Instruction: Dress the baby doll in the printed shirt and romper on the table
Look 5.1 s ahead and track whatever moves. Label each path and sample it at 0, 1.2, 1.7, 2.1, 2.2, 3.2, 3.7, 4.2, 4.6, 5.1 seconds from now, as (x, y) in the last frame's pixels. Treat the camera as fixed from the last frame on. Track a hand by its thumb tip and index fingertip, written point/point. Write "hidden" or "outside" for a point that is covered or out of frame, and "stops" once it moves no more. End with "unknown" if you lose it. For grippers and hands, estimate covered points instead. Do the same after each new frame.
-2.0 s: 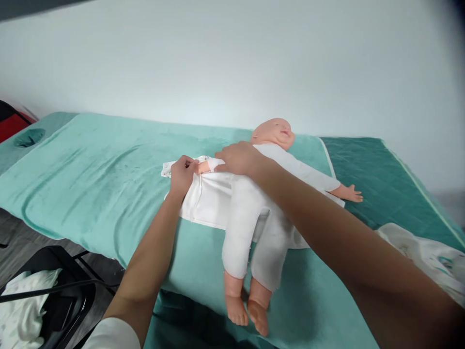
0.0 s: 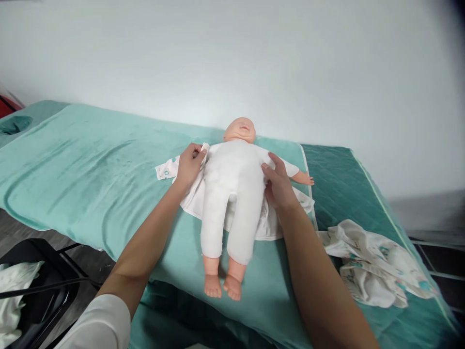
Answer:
baby doll with white cloth body: (235, 174) hidden hidden (231, 176) (229, 176) (222, 159) (218, 164) (220, 165) (222, 183) (222, 183)
white printed baby shirt: (200, 179) (216, 176) (218, 178) (214, 178) (212, 178) (258, 199) (267, 192) (281, 181) (234, 179) (229, 174)
left hand: (204, 150)/(201, 154) (220, 206)/(212, 186) (220, 219)/(223, 221) (193, 191)/(192, 205) (194, 183)/(193, 197) (260, 158)/(269, 153) (255, 163)/(259, 163) (257, 165)/(261, 159) (249, 139)/(250, 142) (221, 140)/(226, 137)

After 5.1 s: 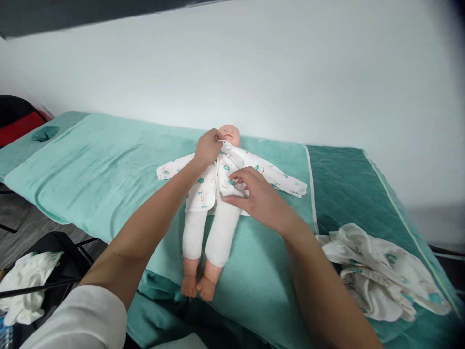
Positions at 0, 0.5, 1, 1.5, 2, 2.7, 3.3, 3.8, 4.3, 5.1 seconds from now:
baby doll with white cloth body: (218, 184) (218, 184) (218, 184) (218, 184) (218, 184) (219, 187) (227, 171) stops
white printed baby shirt: (224, 175) (221, 175) (219, 180) (220, 179) (219, 182) (220, 180) (229, 167) (231, 164) stops
left hand: (218, 143)/(223, 141) (226, 144)/(225, 143) (185, 201)/(189, 198) (191, 212)/(195, 209) (181, 216)/(182, 215) (193, 175)/(202, 176) (208, 153)/(216, 154) (178, 145)/(185, 143) (168, 151)/(166, 148) (199, 193)/(202, 190)
right hand: (225, 196)/(228, 182) (234, 201)/(240, 207) (244, 208)/(244, 202) (242, 216)/(242, 217) (250, 228)/(252, 214) (256, 183)/(249, 181) (253, 160)/(246, 161) (281, 162)/(276, 159) (313, 175)/(323, 170) (249, 201)/(253, 195)

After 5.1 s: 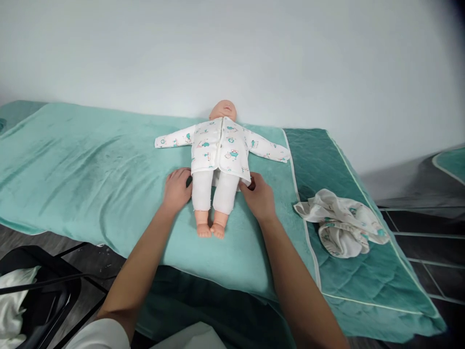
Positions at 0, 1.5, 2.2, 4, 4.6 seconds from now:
white printed baby shirt: (220, 146) (217, 150) (151, 163) stops
white printed romper pants: (341, 223) (341, 223) (341, 223) (189, 180) (207, 184)
left hand: (193, 180)/(195, 177) (172, 153)/(175, 152) (180, 165)/(183, 161) (58, 46)/(86, 32) (187, 143)/(177, 123)
right hand: (241, 182)/(244, 177) (258, 164)/(258, 175) (269, 213)/(274, 204) (166, 122)/(189, 139) (186, 144)/(223, 161)

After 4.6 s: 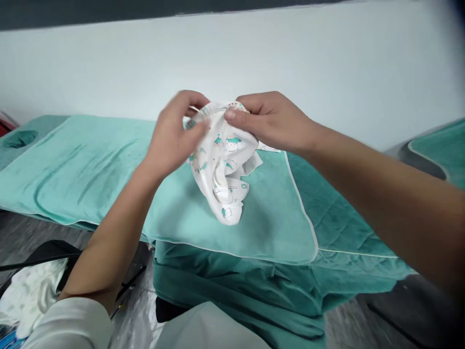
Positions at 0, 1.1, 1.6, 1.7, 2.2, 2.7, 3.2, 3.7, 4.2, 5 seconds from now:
white printed romper pants: (223, 158) (226, 162) (236, 165) (233, 167) (232, 163) (229, 175) (229, 184) (222, 168) (223, 205) (226, 204)
left hand: (216, 121)/(210, 110) (222, 129)/(222, 126) (241, 146)/(239, 142) (239, 143)/(238, 135) (226, 130)/(232, 131) (234, 156)/(235, 153) (234, 154)/(239, 157) (232, 154)/(235, 144) (231, 191)/(232, 186) (238, 198)/(240, 190)
right hand: (220, 117)/(237, 130) (232, 153)/(234, 147) (239, 130)/(239, 136) (234, 154)/(231, 150) (238, 131)/(229, 139) (243, 134)/(236, 136) (241, 159)/(236, 155) (242, 154)/(235, 145) (238, 195)/(238, 194) (248, 194)/(249, 194)

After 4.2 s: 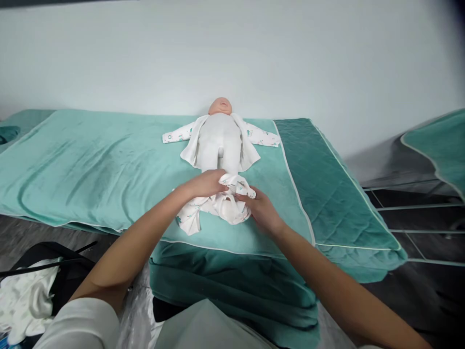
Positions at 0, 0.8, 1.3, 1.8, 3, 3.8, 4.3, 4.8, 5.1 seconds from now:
white printed romper pants: (219, 203) (223, 202) (227, 183) (222, 179) (217, 174) stops
left hand: (227, 188)/(228, 183) (235, 196)/(236, 187) (221, 169)/(228, 167) (225, 163)/(221, 160) (212, 161)/(215, 157) (215, 163)/(216, 158) (208, 159)/(212, 152) (208, 155)/(214, 156) (213, 164)/(213, 162)
right hand: (234, 192)/(235, 191) (244, 191)/(246, 190) (245, 173)/(250, 172) (244, 166)/(246, 163) (223, 144)/(221, 153) (222, 147)/(217, 147) (220, 165)/(213, 156) (214, 153)/(211, 149) (212, 153)/(210, 153)

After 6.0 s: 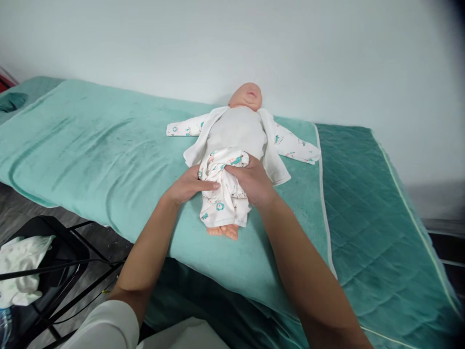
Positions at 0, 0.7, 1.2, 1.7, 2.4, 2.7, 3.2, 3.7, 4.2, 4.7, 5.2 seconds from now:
white printed romper pants: (225, 187) (221, 188) (222, 186) (222, 182) (226, 215) (226, 227) (216, 221) (217, 215) (213, 200) (216, 193) (219, 192)
left hand: (219, 187)/(221, 175) (212, 172)/(215, 163) (217, 184)/(222, 168) (215, 178)/(216, 161) (223, 223)/(222, 207) (218, 244)/(216, 229) (203, 230)/(200, 231) (196, 214)/(193, 210) (192, 184)/(192, 178) (195, 172)/(197, 165) (197, 168)/(198, 160)
right hand: (221, 166)/(218, 157) (219, 175)/(214, 167) (218, 168)/(214, 163) (216, 168)/(212, 167) (226, 195)/(217, 195) (225, 200)/(217, 202) (223, 199)/(221, 202) (218, 208)/(217, 205) (216, 198)/(210, 190) (219, 182)/(218, 179) (220, 177)/(223, 175)

